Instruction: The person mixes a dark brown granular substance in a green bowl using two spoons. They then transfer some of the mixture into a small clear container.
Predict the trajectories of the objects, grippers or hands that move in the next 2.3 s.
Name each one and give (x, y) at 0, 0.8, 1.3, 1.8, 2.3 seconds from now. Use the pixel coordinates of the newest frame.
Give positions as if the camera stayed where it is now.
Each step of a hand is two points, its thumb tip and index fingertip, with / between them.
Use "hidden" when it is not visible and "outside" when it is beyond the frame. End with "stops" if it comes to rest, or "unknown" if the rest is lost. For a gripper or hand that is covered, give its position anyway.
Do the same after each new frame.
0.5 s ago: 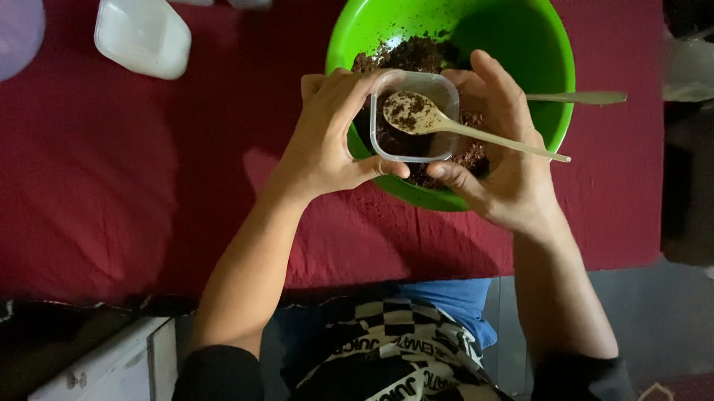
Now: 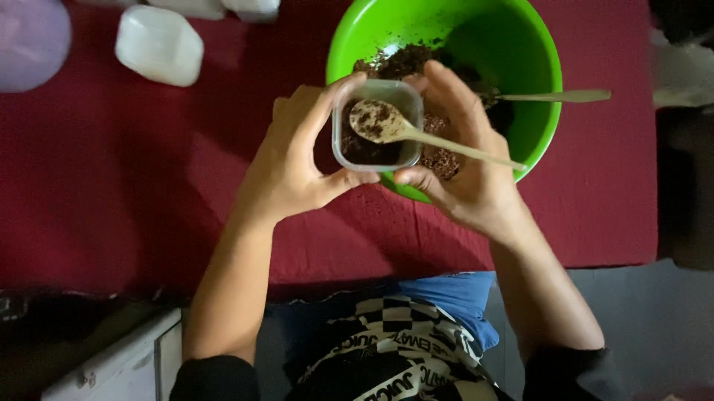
small clear plastic container: (377, 125) (302, 191) (300, 204) stops
small cream plastic spoon: (419, 135) (331, 195) (327, 207) stops
large green mixing bowl: (444, 89) (444, 89) (444, 89) (471, 88) (507, 80)
long metal spoon: (538, 97) (538, 97) (538, 97) (538, 97) (571, 94)
left hand: (380, 181)/(359, 82) (312, 220)/(286, 163) (255, 195)/(255, 146) (311, 78)/(318, 48) (337, 72)/(346, 38)
right hand: (395, 178)/(435, 69) (321, 219)/(328, 148) (404, 223)/(394, 176) (554, 152)/(551, 122) (558, 143)/(559, 109)

